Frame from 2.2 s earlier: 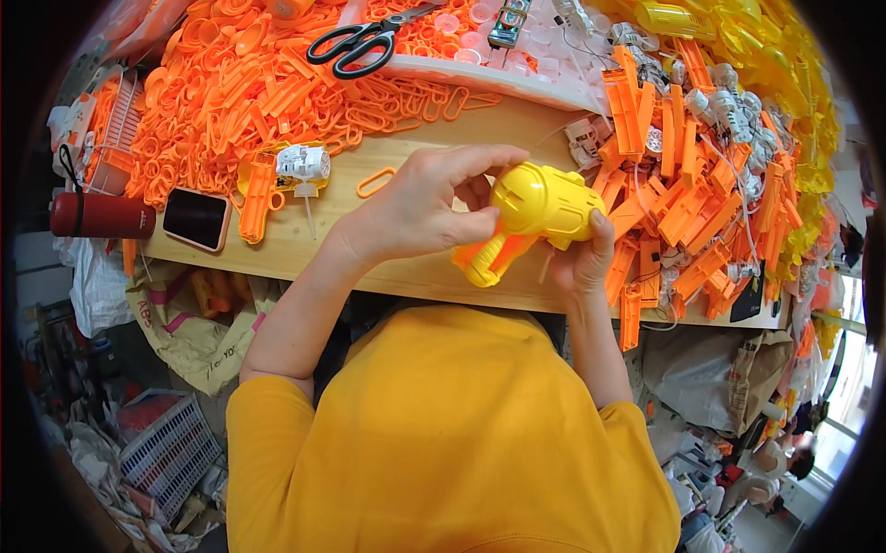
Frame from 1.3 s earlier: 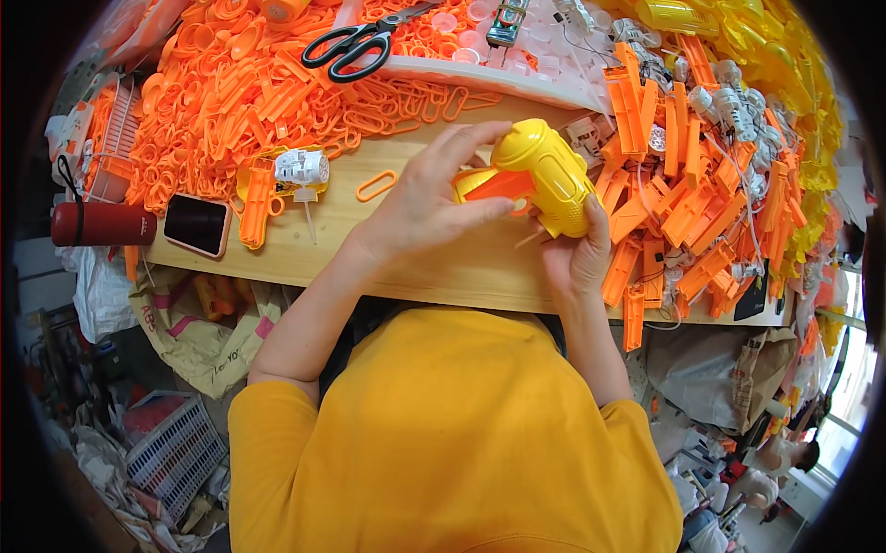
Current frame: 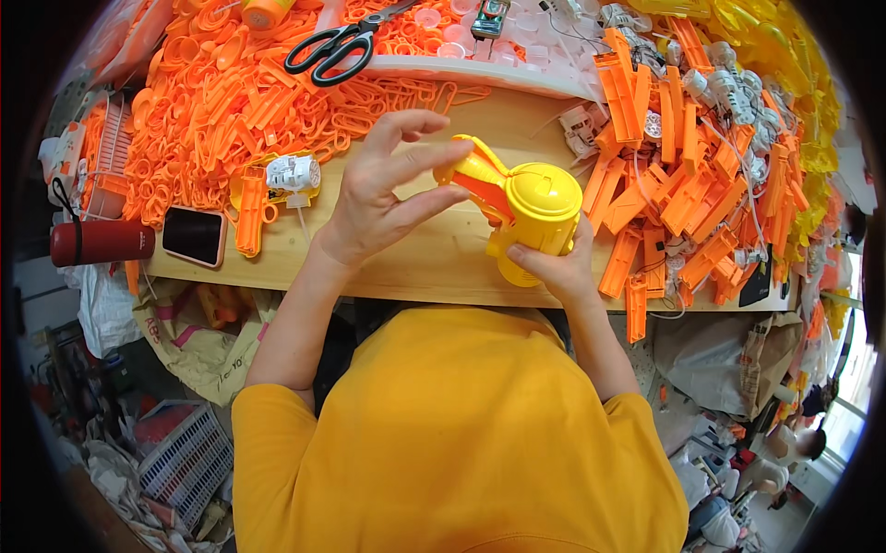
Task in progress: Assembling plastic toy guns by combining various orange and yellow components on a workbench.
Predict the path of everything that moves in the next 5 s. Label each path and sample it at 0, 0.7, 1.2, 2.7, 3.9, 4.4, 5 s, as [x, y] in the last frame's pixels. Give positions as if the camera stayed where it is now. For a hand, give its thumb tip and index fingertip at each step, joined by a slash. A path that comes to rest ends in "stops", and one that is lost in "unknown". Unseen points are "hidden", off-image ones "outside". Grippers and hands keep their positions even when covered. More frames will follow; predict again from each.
yellow toy gun body: [529, 210] [511, 220] [499, 235] [535, 240] [525, 240] [527, 236] [527, 229]
left hand: [451, 173]/[463, 141] [447, 101]/[469, 142] [418, 101]/[453, 164] [481, 214]/[495, 193] [447, 124]/[476, 180] [451, 122]/[466, 150] [499, 220]/[494, 229]
right hand: [510, 245]/[520, 186] [537, 188]/[482, 193] [516, 205]/[461, 232] [499, 264]/[538, 205] [494, 258]/[534, 202] [547, 191]/[509, 192] [545, 197]/[515, 182]

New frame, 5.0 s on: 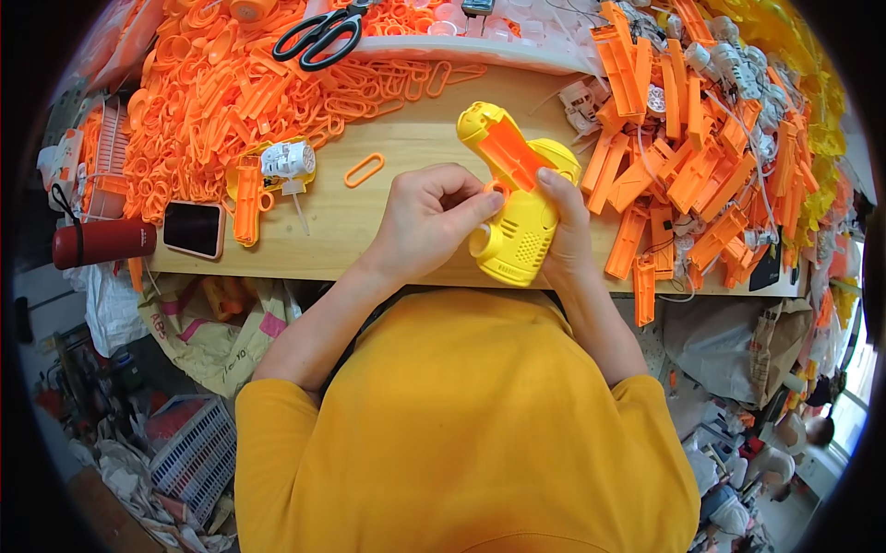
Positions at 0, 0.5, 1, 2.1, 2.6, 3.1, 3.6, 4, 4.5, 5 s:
yellow toy gun body: [526, 207] [534, 200] [539, 191] [533, 199] [532, 202] [533, 206] [533, 216] [527, 223] [520, 229] [511, 239]
left hand: [497, 198]/[492, 208] [503, 182]/[494, 195] [530, 229]/[495, 228] outside outside [465, 180]/[458, 120] [468, 212]/[462, 158] [461, 231]/[461, 165] [440, 224]/[451, 172] [441, 233]/[446, 180]
right hand: [544, 173]/[513, 159] [565, 162]/[516, 152] [573, 162]/[524, 152] [560, 170]/[500, 169] [566, 180]/[493, 173] [520, 233]/[529, 164] [504, 250]/[539, 177] [496, 257]/[536, 177] [487, 271]/[533, 185] [479, 266]/[527, 193]

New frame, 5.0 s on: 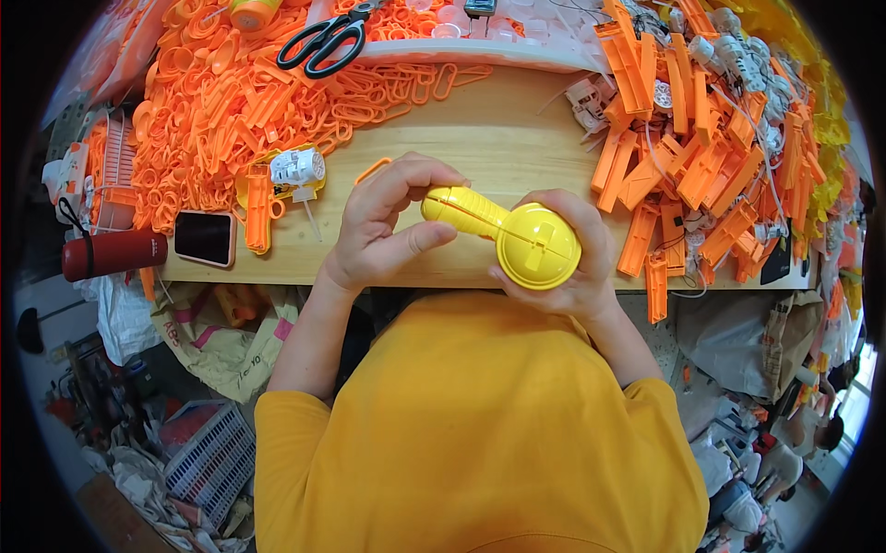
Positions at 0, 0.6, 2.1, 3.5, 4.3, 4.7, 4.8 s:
yellow toy gun body: [523, 241] [444, 186] [513, 221] [513, 230] [526, 253] [520, 265] [516, 262]
left hand: [453, 238]/[457, 183] [585, 217]/[545, 205] [432, 113]/[462, 162] [409, 111]/[465, 173] [441, 126]/[498, 173] [437, 127]/[475, 195] [428, 125]/[471, 192]
right hand: [492, 268]/[538, 195] [482, 241]/[502, 203] [477, 241]/[532, 186] [481, 255]/[531, 194] [527, 179]/[471, 222] [499, 191]/[451, 251] [498, 188]/[449, 247]

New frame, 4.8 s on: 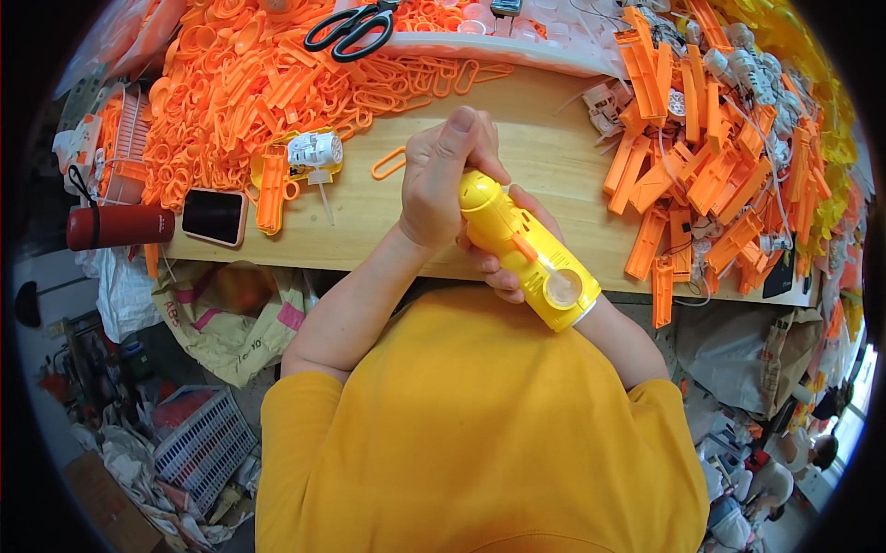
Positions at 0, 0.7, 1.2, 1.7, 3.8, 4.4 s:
yellow toy gun body: [530, 256] [532, 277] [529, 234] [512, 201] [511, 234] [516, 263]
small orange handle cap: hidden hidden hidden hidden [221, 80] [479, 181]
left hand: [455, 113]/[491, 183] [499, 189]/[508, 204] [420, 134]/[473, 96] [503, 195]/[491, 162] [223, 74]/[219, 70] [469, 182]/[482, 163]
right hand: [514, 185]/[463, 238] [519, 252]/[479, 221] [499, 217]/[503, 167] [495, 198]/[510, 159] [481, 184]/[490, 172] [479, 220]/[487, 194]

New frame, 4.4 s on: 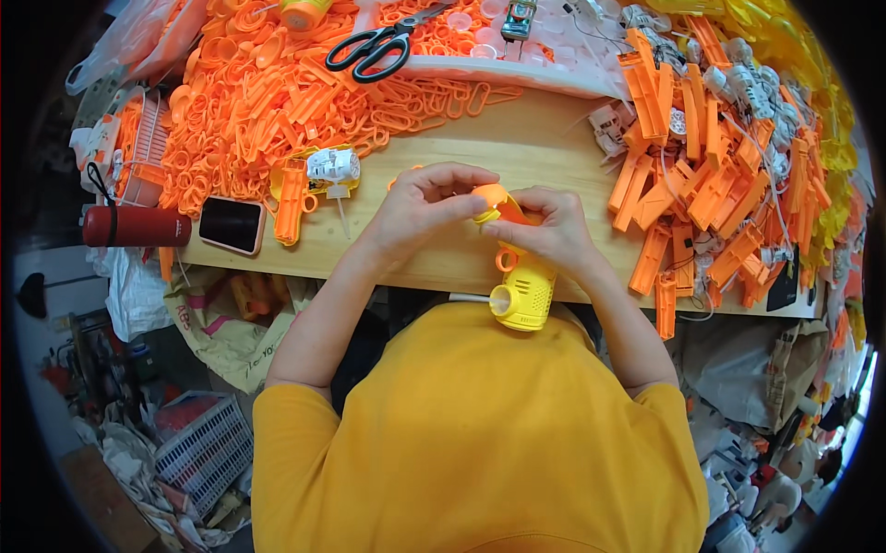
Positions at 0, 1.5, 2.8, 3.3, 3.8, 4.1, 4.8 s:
yellow toy gun body: [523, 276] [511, 303] [534, 279] [499, 200] [495, 210] [502, 206] [502, 204]
small orange handle cap: [489, 198] [464, 240] hidden [431, 259] [433, 270] [442, 265] [448, 259]
left hand: [479, 199]/[491, 180] [491, 180]/[504, 186] [498, 280]/[526, 251] [466, 170]/[467, 152] [460, 185]/[456, 166] [342, 113]/[343, 104] [231, 25]/[217, 35]
right hand: [488, 234]/[496, 210] [463, 266]/[480, 240] [461, 234]/[457, 239] [497, 172]/[484, 152] [490, 195]/[483, 159] [497, 193]/[489, 167] [497, 185]/[491, 167]

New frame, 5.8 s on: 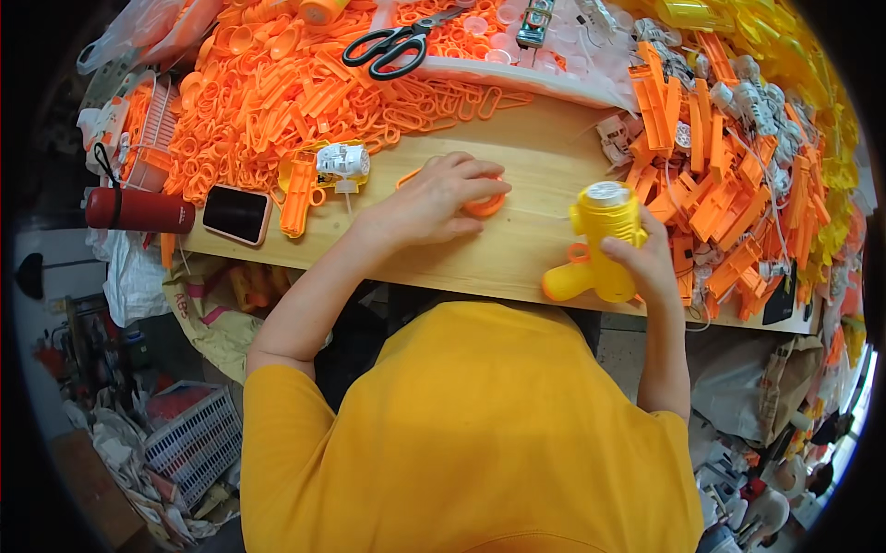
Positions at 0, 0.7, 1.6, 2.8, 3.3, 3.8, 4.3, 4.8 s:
yellow toy gun body: [606, 249] [523, 244] [499, 287] [457, 179] [396, 169] [448, 182] [454, 188] [464, 183]
small orange handle cap: [548, 286] hidden hidden [382, 170] [376, 168] [384, 162] [388, 164] hidden
orange nozzle ring: [483, 200] [492, 197] [474, 283] hidden hidden hidden hidden hidden
left hand: [476, 218]/[502, 181] [495, 213]/[510, 170] [493, 260]/[525, 234] [261, 61]/[288, 53] [531, 186]/[481, 176] [287, 36]/[274, 28] [272, 43]/[267, 43] [430, 161]/[443, 122]
right hand: [599, 242]/[599, 200] [500, 260]/[505, 215] [478, 314]/[476, 254] [446, 224]/[453, 142] [445, 208]/[454, 174] [431, 213]/[452, 153] [435, 221]/[457, 159] [427, 202]/[452, 138]

